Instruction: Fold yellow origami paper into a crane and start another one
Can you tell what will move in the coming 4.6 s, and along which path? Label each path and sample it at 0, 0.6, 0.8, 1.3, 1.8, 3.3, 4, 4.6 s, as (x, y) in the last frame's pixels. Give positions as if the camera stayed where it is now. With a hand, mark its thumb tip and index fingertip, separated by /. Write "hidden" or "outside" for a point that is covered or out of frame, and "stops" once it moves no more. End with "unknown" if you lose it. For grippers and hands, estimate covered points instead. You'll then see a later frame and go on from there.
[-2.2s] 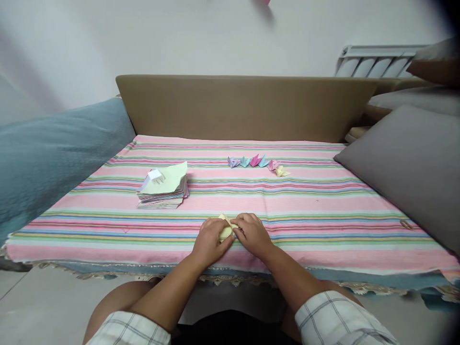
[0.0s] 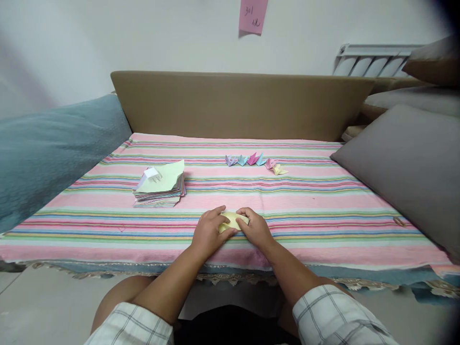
yellow origami paper: (231, 222) (228, 225) (228, 225) (232, 224) (231, 226) (223, 227) stops
left hand: (234, 230)/(229, 224) (226, 232)/(226, 232) (227, 232)/(226, 231) (232, 231)/(230, 228) (231, 228)/(229, 227) (215, 238)/(215, 235) (217, 226)/(215, 220) (216, 226)/(219, 225)
right hand: (239, 219)/(236, 214) (239, 217)/(233, 213) (240, 217)/(234, 213) (243, 218)/(238, 215) (247, 228)/(236, 227) (227, 232)/(230, 234) (227, 230)/(232, 231) (227, 229)/(230, 228)

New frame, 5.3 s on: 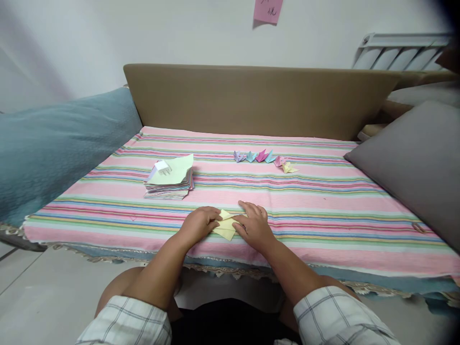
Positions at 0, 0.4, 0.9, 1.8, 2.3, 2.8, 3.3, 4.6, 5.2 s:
yellow origami paper: (226, 224) (228, 225) (227, 225) (233, 220) stops
left hand: (217, 223)/(223, 220) (225, 225)/(223, 224) (220, 225)/(221, 225) (231, 233)/(239, 228) stops
right hand: (235, 224)/(233, 220) (234, 223)/(232, 220) (235, 222)/(234, 223) (245, 221)/(243, 223) (248, 218)/(247, 220) (245, 216)/(243, 213) stops

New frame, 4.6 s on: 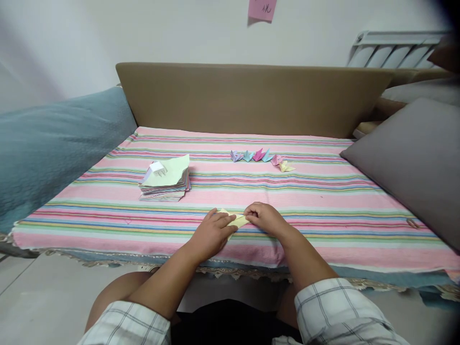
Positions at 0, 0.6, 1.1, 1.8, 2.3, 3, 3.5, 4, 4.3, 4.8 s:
left hand: (231, 233)/(238, 230) (232, 233)/(240, 229) (231, 233)/(239, 228) (225, 242)/(238, 230) (226, 243)/(238, 230) (226, 245)/(237, 230) (226, 245)/(234, 226) (226, 245)/(234, 234) (226, 245)/(234, 234) (223, 232)/(224, 223)
right hand: (247, 217)/(244, 217) (245, 216)/(242, 217) (248, 218)/(240, 217) (241, 223)/(236, 217) (239, 222)/(232, 220) (236, 221)/(234, 221) (236, 221)/(235, 224) (236, 223)/(235, 226) stops

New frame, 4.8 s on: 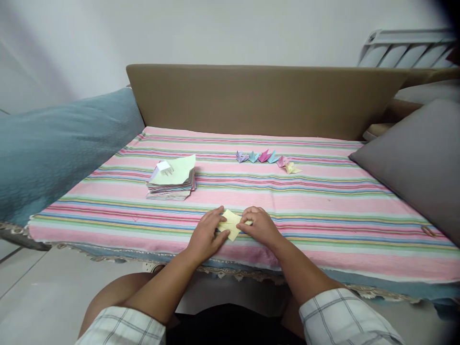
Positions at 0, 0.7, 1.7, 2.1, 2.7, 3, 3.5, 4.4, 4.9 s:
left hand: (228, 232)/(229, 224) (224, 225)/(221, 229) (226, 225)/(226, 223) (225, 225)/(226, 223) (223, 225)/(224, 223) (219, 225)/(221, 225) (212, 224)/(213, 227) (230, 250)/(236, 231) (221, 246)/(219, 231)

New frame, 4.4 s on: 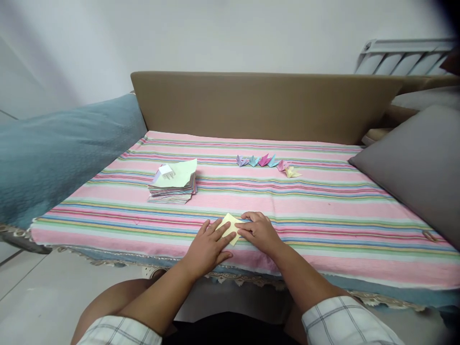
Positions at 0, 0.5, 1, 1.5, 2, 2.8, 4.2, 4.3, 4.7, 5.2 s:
yellow origami paper: (231, 228) (229, 228) (231, 227) (235, 226) (238, 226) stops
left hand: (230, 254)/(236, 235) (221, 250)/(219, 234) (241, 260)/(238, 228) (237, 260)/(241, 233) (236, 260)/(242, 232) (245, 258)/(246, 236) (241, 257)/(247, 228) stops
right hand: (239, 230)/(234, 226) (240, 230)/(234, 226) (239, 230)/(234, 226) (250, 229)/(251, 228) (256, 228)/(255, 225) (253, 223)/(253, 224) (261, 227)/(255, 227) (261, 226)/(255, 227) (265, 223)/(259, 227) (259, 227)/(258, 228)

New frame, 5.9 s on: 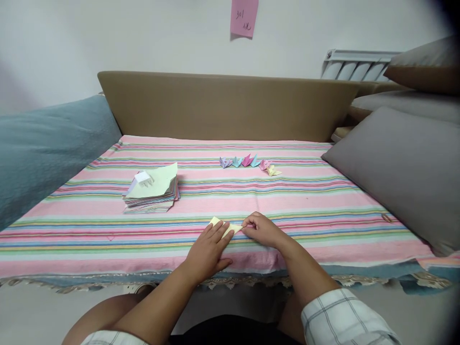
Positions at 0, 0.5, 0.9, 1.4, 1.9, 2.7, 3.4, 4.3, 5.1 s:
right hand: (242, 228)/(242, 228) (237, 222)/(244, 230) (240, 223)/(243, 229) (242, 219)/(244, 228) (241, 222)/(245, 230) (237, 232)/(236, 222) (231, 261)/(232, 230) (223, 259)/(225, 227) (226, 267)/(225, 237)

